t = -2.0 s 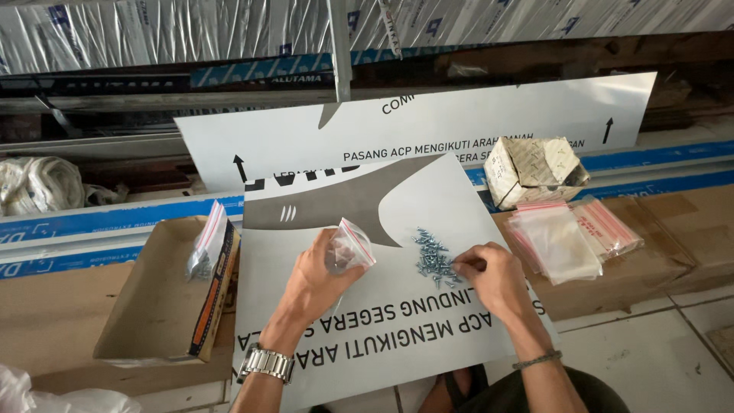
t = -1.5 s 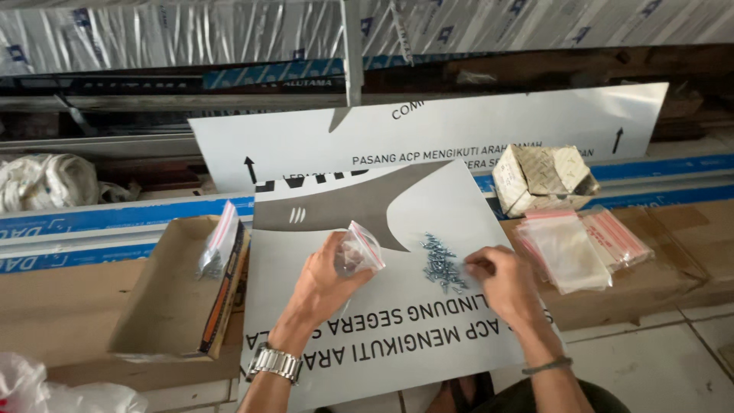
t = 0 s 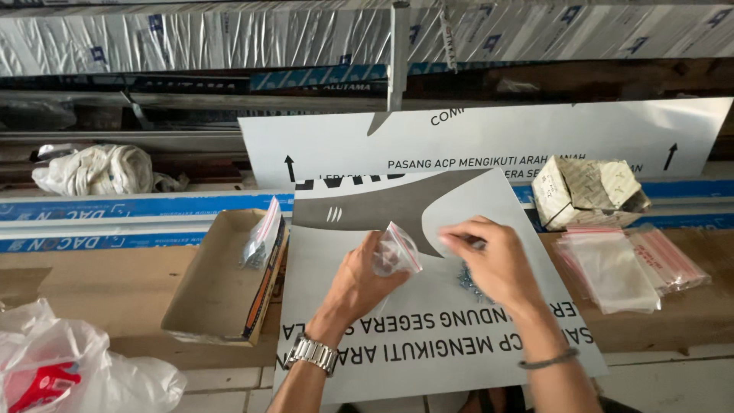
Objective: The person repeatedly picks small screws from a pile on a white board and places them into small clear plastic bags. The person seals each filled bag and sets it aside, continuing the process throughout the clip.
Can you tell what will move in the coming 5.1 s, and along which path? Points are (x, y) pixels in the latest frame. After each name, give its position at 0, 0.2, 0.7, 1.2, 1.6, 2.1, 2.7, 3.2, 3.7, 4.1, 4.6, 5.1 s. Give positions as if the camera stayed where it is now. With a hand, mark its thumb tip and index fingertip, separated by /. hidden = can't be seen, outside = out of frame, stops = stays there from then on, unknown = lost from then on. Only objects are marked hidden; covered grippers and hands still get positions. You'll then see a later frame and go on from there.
right hand: (446, 239)/(439, 232) (497, 263)/(493, 256) (488, 272)/(487, 266) (492, 261)/(481, 253) (479, 267)/(479, 261) (489, 262)/(489, 259) (483, 261)/(484, 256) (460, 237)/(459, 229) (409, 243)/(404, 237) (440, 234)/(432, 228) (493, 269)/(489, 259) (499, 294)/(494, 282)

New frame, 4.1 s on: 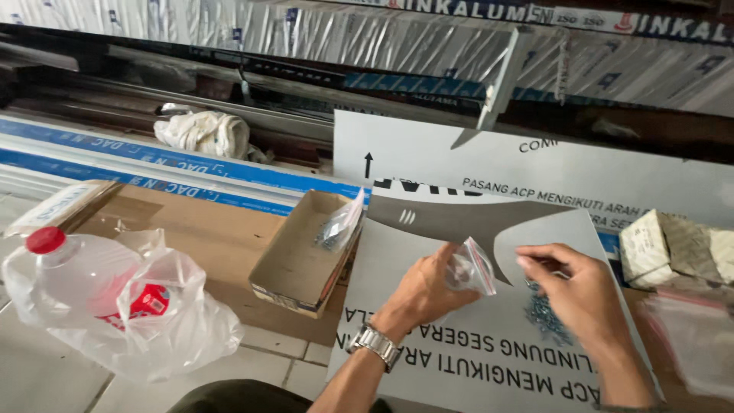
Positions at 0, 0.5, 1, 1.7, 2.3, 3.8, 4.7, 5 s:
left hand: (477, 295)/(463, 255) (483, 303)/(468, 263) (483, 307)/(470, 266) (486, 299)/(468, 272) (484, 299)/(472, 259) (488, 304)/(470, 267) (483, 303)/(474, 263) (488, 303)/(475, 263)
right hand: (523, 261)/(514, 253) (562, 312)/(560, 300) (569, 339)/(565, 326) (584, 325)/(576, 324) (507, 269)/(498, 266) (557, 338)/(563, 343) (497, 274)/(494, 272) (520, 280)/(521, 280)

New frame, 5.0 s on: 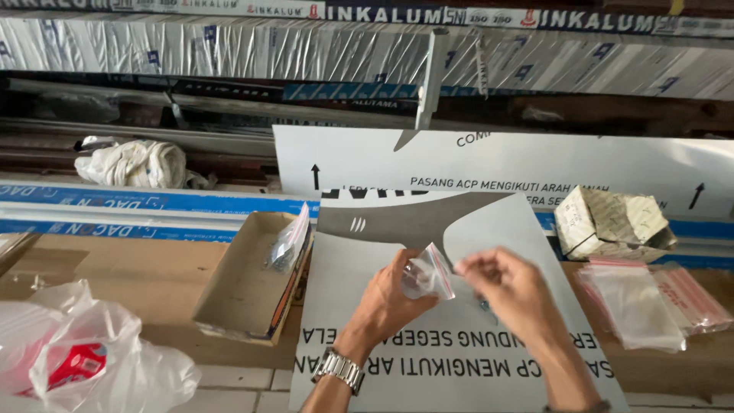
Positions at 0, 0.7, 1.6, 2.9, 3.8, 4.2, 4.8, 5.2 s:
small clear zip bag with red strip: (427, 273) (427, 289) (427, 293) (432, 272) (440, 270) (440, 263) (421, 236) (295, 207)
left hand: (439, 299)/(423, 261) (422, 263)/(421, 264) (434, 259)/(430, 262) (442, 246)/(442, 242) (430, 243)/(434, 247) (440, 272)/(424, 241) (412, 267)/(403, 245) (288, 204)/(307, 197)
right hand: (463, 272)/(466, 271) (462, 277)/(461, 279) (435, 263)/(443, 265) (451, 248)/(459, 248) (461, 254)/(470, 257) (457, 255)/(464, 260) (444, 229)/(448, 242) (484, 258)/(475, 267)

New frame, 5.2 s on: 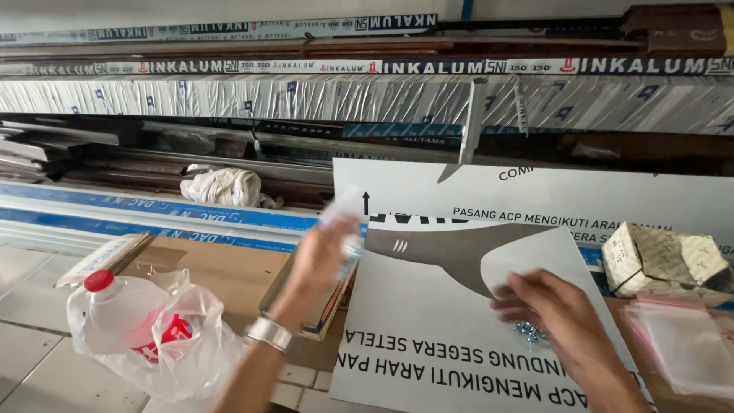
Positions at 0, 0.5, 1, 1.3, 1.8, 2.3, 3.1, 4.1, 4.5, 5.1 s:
small clear zip bag with red strip: (346, 224) (316, 231) (326, 241) (331, 242) (332, 243) (334, 243) (331, 251) stops
small clear zip bag with red strip: hidden hidden hidden hidden hidden hidden (689, 330) (689, 330) (682, 319) (700, 319)
left hand: (341, 220)/(357, 216) (317, 216)/(313, 245) (333, 246)/(332, 251) (336, 245)/(336, 256) (340, 244)/(333, 248) (345, 240)/(333, 249) (429, 321)/(432, 320) (441, 345)/(443, 346) (443, 346)/(444, 347) (436, 344)/(439, 347)
right hand: (511, 278)/(504, 287) (576, 315)/(570, 327) (572, 327)/(571, 341) (568, 326)/(563, 343) (567, 330)/(564, 342) (568, 330)/(565, 347) (573, 338)/(571, 335) (638, 345)/(657, 350) (653, 348)/(662, 357) (658, 344)/(662, 352)

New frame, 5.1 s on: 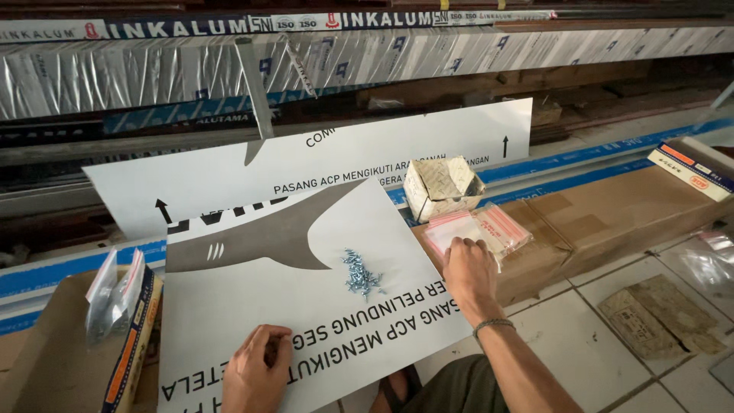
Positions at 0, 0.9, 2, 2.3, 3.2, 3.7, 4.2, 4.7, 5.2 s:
small clear zip bag with red strip: (459, 233) (313, 300) (174, 391) outside outside (206, 399) (229, 378) (206, 401) outside
left hand: (284, 340)/(288, 341) (286, 310)/(289, 302) (291, 309)/(295, 313) (295, 324)/(301, 324) (298, 317)/(305, 310) (302, 310)/(308, 314) (308, 310)/(313, 304) (305, 318)/(313, 323) (304, 341)/(311, 363)
right hand: (451, 253)/(454, 258) (374, 255)/(372, 265) (297, 324)/(298, 315) (303, 335)/(298, 327) (305, 324)/(303, 316) (307, 321)/(305, 315) (309, 319)/(314, 305) (313, 326)/(307, 324) (317, 326)/(318, 338)

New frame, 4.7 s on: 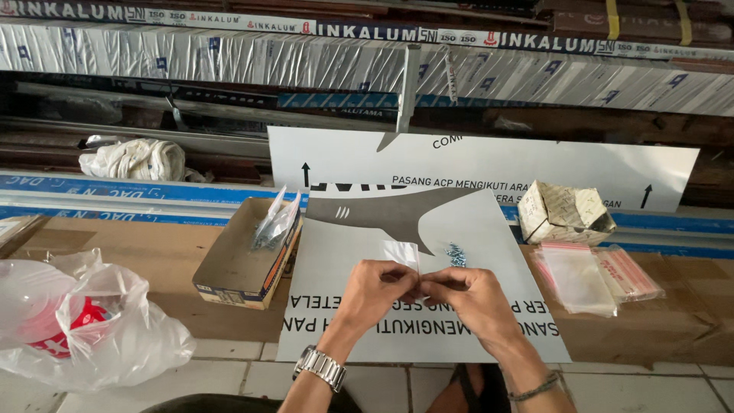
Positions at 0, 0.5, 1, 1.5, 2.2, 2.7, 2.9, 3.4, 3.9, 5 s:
small clear zip bag with red strip: (403, 263) (397, 275) (418, 290) (420, 294) (417, 313) (411, 296) (396, 288) (392, 286) (399, 286) (375, 263)
left hand: (417, 278)/(421, 285) (411, 296)/(414, 314) (411, 299)/(405, 318) (422, 313)/(404, 327) (415, 331)/(418, 288) (410, 303)/(410, 280) (392, 302)/(392, 264) (391, 304)/(390, 264) (401, 306)/(402, 267) (375, 280)/(376, 244)
right hand: (421, 287)/(415, 285) (422, 290)/(419, 301) (441, 299)/(435, 306) (431, 293)/(424, 286) (406, 313)/(414, 317) (455, 297)/(444, 282) (499, 284)/(487, 268) (487, 279)/(489, 278) (413, 278)/(406, 273) (476, 281)/(474, 283)

